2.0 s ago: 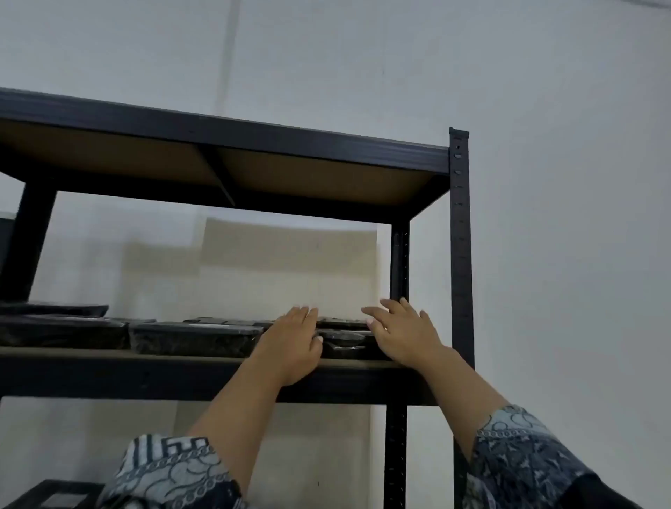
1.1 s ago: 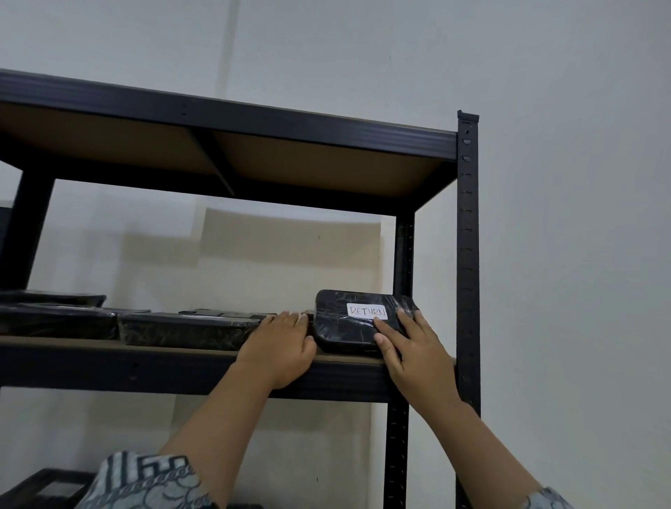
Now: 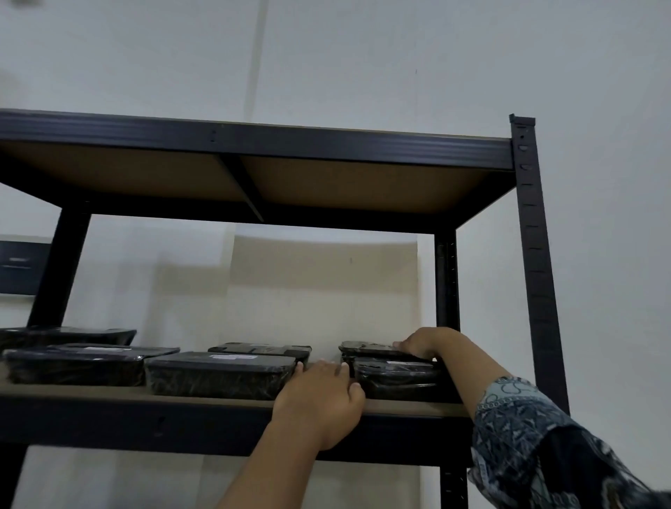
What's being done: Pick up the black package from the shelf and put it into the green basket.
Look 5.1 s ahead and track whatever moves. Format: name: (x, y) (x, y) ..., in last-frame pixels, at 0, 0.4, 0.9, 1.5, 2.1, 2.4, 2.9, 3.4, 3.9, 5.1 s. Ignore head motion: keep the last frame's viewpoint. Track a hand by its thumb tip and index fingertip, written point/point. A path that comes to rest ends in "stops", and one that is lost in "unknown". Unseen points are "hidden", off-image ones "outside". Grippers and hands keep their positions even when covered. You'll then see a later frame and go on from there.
black wrapped package with RETURN label: (382, 349) (384, 348) (382, 336) (383, 313) (394, 291) (447, 363) outside outside outside outside
left hand: (354, 377)/(347, 354) (353, 377)/(346, 356) (352, 375)/(346, 357) (355, 372)/(353, 350) (351, 377)/(337, 356) (352, 464)/(342, 399) outside outside outside outside
right hand: (391, 339)/(411, 341) (403, 352)/(427, 341) (410, 351)/(421, 338) (407, 312)/(415, 303) (441, 289)/(455, 255) (518, 374)/(528, 329) outside outside outside outside

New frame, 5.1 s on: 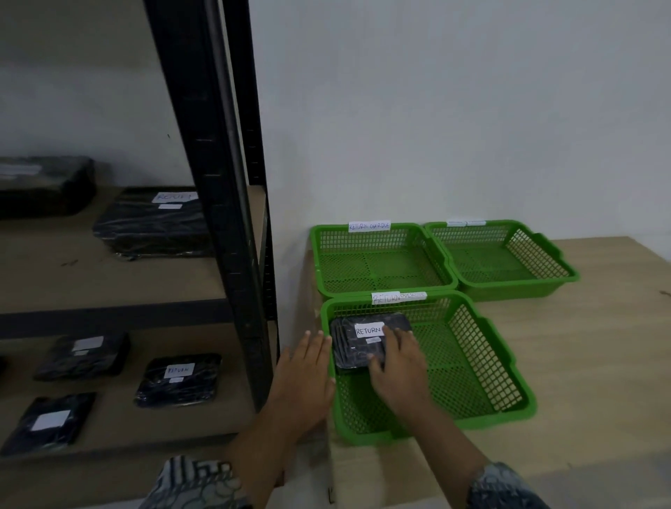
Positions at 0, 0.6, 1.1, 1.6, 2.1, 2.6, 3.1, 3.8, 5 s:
left hand: (334, 368)/(329, 327) (107, 456)/(142, 352) unknown
right hand: (370, 350)/(387, 322) (150, 422)/(203, 325) outside unknown

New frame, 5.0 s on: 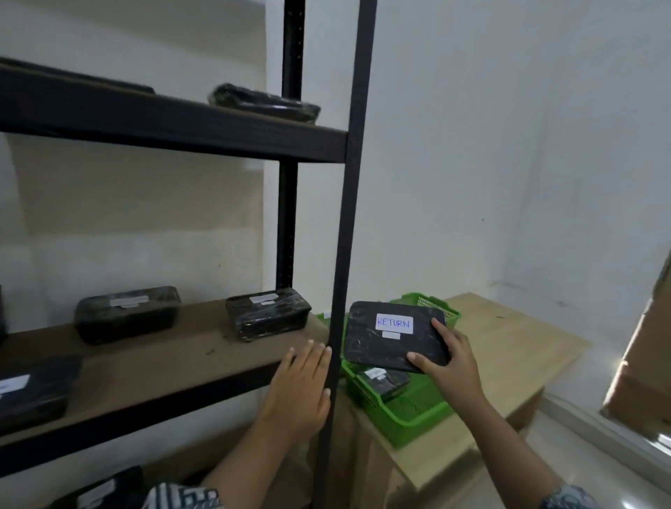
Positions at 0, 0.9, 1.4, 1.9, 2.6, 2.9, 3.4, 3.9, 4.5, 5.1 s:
wide black package with RETURN label: (396, 336) (410, 386) (406, 404) (406, 404) (423, 395) (423, 395) hidden hidden hidden hidden
left hand: (327, 390)/(322, 361) (391, 393)/(371, 374) (394, 403)/(372, 387) (391, 403)/(372, 380) (367, 381)/(351, 345) (310, 371)/(290, 325) (146, 241)/(103, 155) (69, 69)/outside (60, 53)/(39, 7) (59, 62)/(39, 28)
right hand: (409, 355)/(429, 319) (427, 390)/(420, 369) (426, 409)/(415, 386) (423, 407)/(412, 381) (370, 373)/(365, 340) (318, 364)/(314, 320) (202, 235)/(200, 174) (139, 85)/(138, 34) (73, 43)/(80, 30) (78, 84)/(89, 72)

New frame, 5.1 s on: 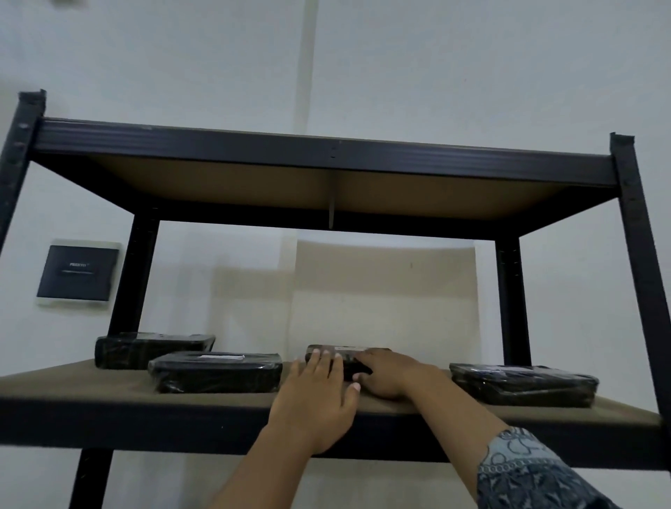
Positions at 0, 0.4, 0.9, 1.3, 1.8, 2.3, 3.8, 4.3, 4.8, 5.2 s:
black wrapped package with RETURN label: (216, 373) (216, 373) (216, 373) (216, 373) (231, 372) (211, 364) (210, 379) stops
black wrapped package with RETURN label: (152, 349) (152, 349) (152, 349) (152, 349) (152, 349) (152, 349) (152, 349) (143, 345) (135, 332) (104, 328)
left hand: (353, 379)/(339, 344) (352, 379)/(339, 346) (353, 379)/(339, 347) (347, 378)/(330, 329) (204, 356)/(197, 313) (122, 363)/(116, 327) (61, 363)/(85, 352) (51, 367)/(85, 356) (43, 371)/(80, 362) (44, 369)/(85, 354)
right hand: (352, 373)/(354, 351) (355, 372)/(356, 348) (355, 368)/(355, 351) (339, 363)/(336, 336) (234, 375)/(243, 339) (232, 373)/(234, 349) (120, 337)/(149, 316) (149, 335)/(170, 335) (127, 358)/(199, 288) (102, 354)/(175, 278)

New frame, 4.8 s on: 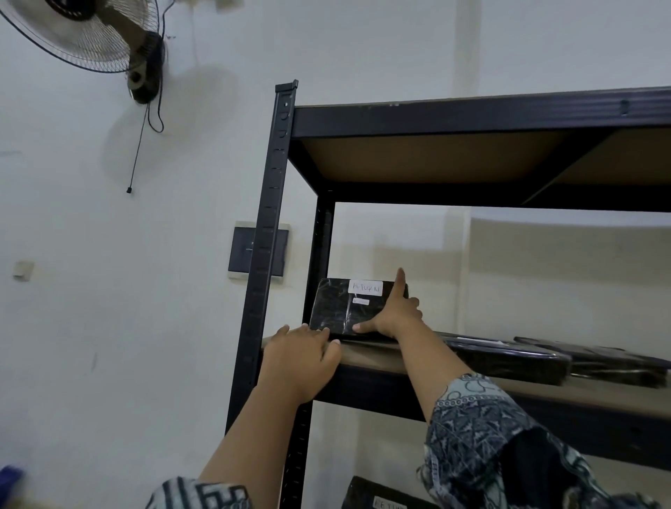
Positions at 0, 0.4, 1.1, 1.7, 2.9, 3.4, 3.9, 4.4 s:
black wrapped package with RETURN label: (359, 307) (345, 302) (430, 311) outside hidden hidden hidden hidden
left hand: (333, 338)/(327, 332) (334, 337)/(331, 325) (345, 386)/(333, 353) outside unknown
right hand: (352, 331)/(404, 267) (343, 326)/(389, 257) (440, 334)/(520, 245) outside unknown

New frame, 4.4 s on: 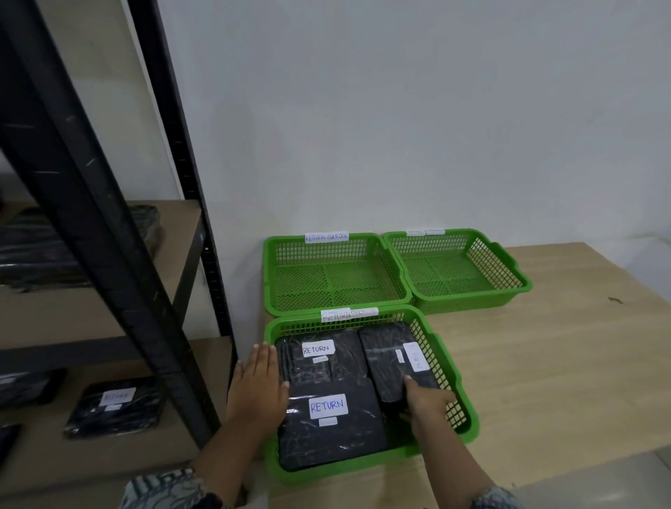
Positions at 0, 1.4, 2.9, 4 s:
thick black package with RETURN label: (63, 247) (63, 247) (80, 242) (37, 425)
left hand: (285, 373)/(269, 342) outside outside outside
right hand: (397, 378)/(429, 391) outside (18, 271)/(138, 202) outside/(93, 404)

